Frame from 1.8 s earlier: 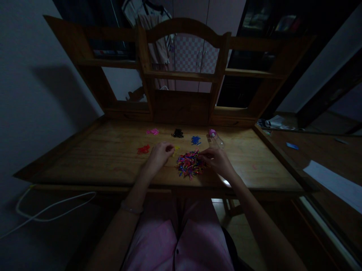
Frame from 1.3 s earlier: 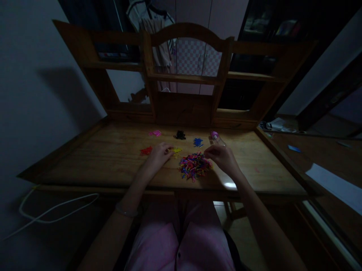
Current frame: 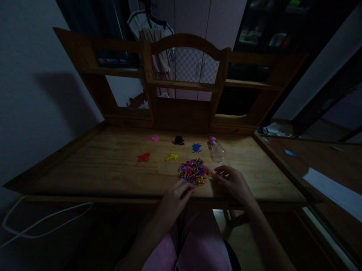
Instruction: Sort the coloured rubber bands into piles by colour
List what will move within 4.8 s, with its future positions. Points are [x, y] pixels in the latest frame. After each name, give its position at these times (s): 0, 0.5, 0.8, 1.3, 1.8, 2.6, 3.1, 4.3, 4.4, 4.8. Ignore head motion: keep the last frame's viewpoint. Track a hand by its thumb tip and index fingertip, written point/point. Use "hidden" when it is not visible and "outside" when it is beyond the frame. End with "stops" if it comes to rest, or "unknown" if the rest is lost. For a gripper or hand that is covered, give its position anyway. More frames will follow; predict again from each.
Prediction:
yellow rubber band: hidden [209, 177] [209, 179] [206, 176] [209, 175] [204, 170] [204, 169] [177, 151] hidden hidden
pink rubber band: hidden hidden hidden hidden [210, 174] [203, 170] [203, 169] [156, 140] hidden hidden
left hand: [193, 190]/[196, 191] [196, 190]/[201, 190] [195, 188]/[199, 189] [196, 188]/[198, 188] [195, 187]/[198, 187] [203, 168]/[205, 169] [202, 169]/[204, 167] [156, 143]/[158, 144] [158, 151]/[159, 152] [176, 179]/[177, 179]
right hand: [216, 175]/[216, 172] [214, 174]/[214, 175] [214, 179]/[214, 179] [208, 178]/[208, 177] [213, 175]/[214, 175] [204, 174]/[204, 171] [203, 171]/[203, 170] [179, 153]/[177, 151] [178, 154]/[175, 151] [208, 149]/[204, 148]

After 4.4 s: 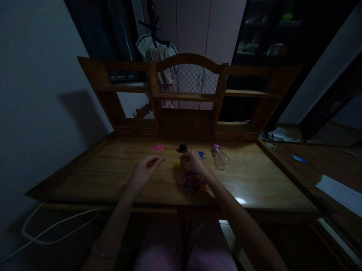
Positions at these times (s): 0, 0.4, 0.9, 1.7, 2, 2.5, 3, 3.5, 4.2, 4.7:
yellow rubber band: hidden hidden hidden hidden hidden hidden [198, 177] [182, 180] [185, 178] [185, 178]
left hand: [163, 159]/[164, 161] [181, 188]/[182, 188] [198, 194]/[202, 190] [203, 187]/[206, 188] [205, 188]/[206, 187] [207, 188]/[208, 188] [199, 179]/[196, 178] [186, 181]/[181, 181] [186, 181]/[185, 180] [186, 181]/[185, 180]
right hand: [182, 162]/[179, 160] [211, 157]/[207, 156] [209, 190]/[207, 186] [211, 188]/[211, 186] [214, 188]/[213, 185] [220, 183]/[219, 183] [217, 187]/[212, 184] [215, 187]/[210, 184] [206, 191]/[199, 190] [204, 192]/[200, 195]

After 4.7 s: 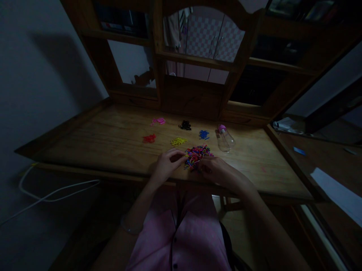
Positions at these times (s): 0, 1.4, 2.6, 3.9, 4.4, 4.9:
yellow rubber band: [187, 155] [177, 139] hidden hidden hidden hidden
yellow rubber band: [199, 166] [180, 138] hidden hidden hidden hidden
left hand: [188, 158]/[187, 157] [175, 139]/[177, 140] [206, 163]/[205, 163] [176, 138]/[178, 138] [207, 172]/[211, 168] [203, 171]/[203, 171]
right hand: [206, 170]/[201, 173] [187, 140]/[181, 137] [230, 152]/[227, 150] [229, 153]/[225, 151] [226, 155]/[223, 156] [216, 171]/[215, 168]

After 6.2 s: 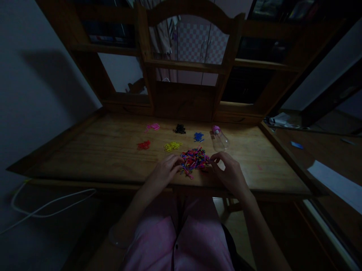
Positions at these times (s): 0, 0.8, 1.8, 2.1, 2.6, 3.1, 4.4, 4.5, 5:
blue rubber band: hidden hidden [175, 160] [175, 162] [175, 161] [176, 160] [194, 134] hidden hidden
left hand: [182, 166]/[185, 164] [181, 163]/[182, 164] [174, 161]/[174, 159] [174, 162]/[174, 159] [174, 162]/[175, 160] [174, 161]/[175, 158] [187, 135]/[194, 134] [185, 140]/[192, 140] [192, 147]/[196, 148]
right hand: [214, 162]/[211, 162] [197, 172]/[193, 173] [202, 155]/[197, 153] [193, 156]/[188, 155] [195, 155]/[192, 154] [198, 152]/[196, 153] [215, 126]/[210, 126] [211, 128]/[208, 129] [197, 137]/[199, 147]

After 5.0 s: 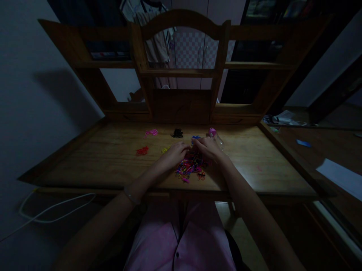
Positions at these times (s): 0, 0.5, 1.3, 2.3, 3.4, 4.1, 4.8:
light blue rubber band: hidden hidden [194, 147] [191, 134] stops
left hand: [188, 150]/[193, 152] [190, 154]/[195, 153] [192, 152]/[195, 150] [187, 136]/[191, 134] [181, 158]/[183, 159] [185, 149]/[187, 148] [198, 164]/[201, 160]
right hand: [193, 140]/[196, 150] [199, 132]/[199, 144] [198, 147]/[195, 148] [201, 133]/[200, 136] [200, 134]/[199, 136] [188, 149]/[188, 149] [200, 137]/[198, 137]

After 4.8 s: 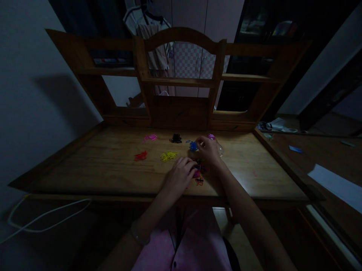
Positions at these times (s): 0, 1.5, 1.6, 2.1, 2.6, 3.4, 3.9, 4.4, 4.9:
light blue rubber band: hidden hidden hidden hidden [197, 161] [192, 144] [189, 141] [190, 144] hidden
left hand: [197, 169]/[199, 166] [190, 164]/[192, 163] [190, 164]/[192, 163] [196, 167]/[196, 165] [196, 166]/[197, 166] [192, 147]/[192, 147] [187, 141]/[193, 137] [188, 145]/[194, 142] [173, 168]/[178, 165]
right hand: [198, 143]/[196, 143] [201, 141]/[199, 142] [201, 141]/[199, 142] [201, 141]/[199, 142] [201, 141]/[199, 142] [206, 137]/[204, 139] [205, 137]/[203, 139] [205, 137]/[203, 139] [201, 139]/[200, 140]

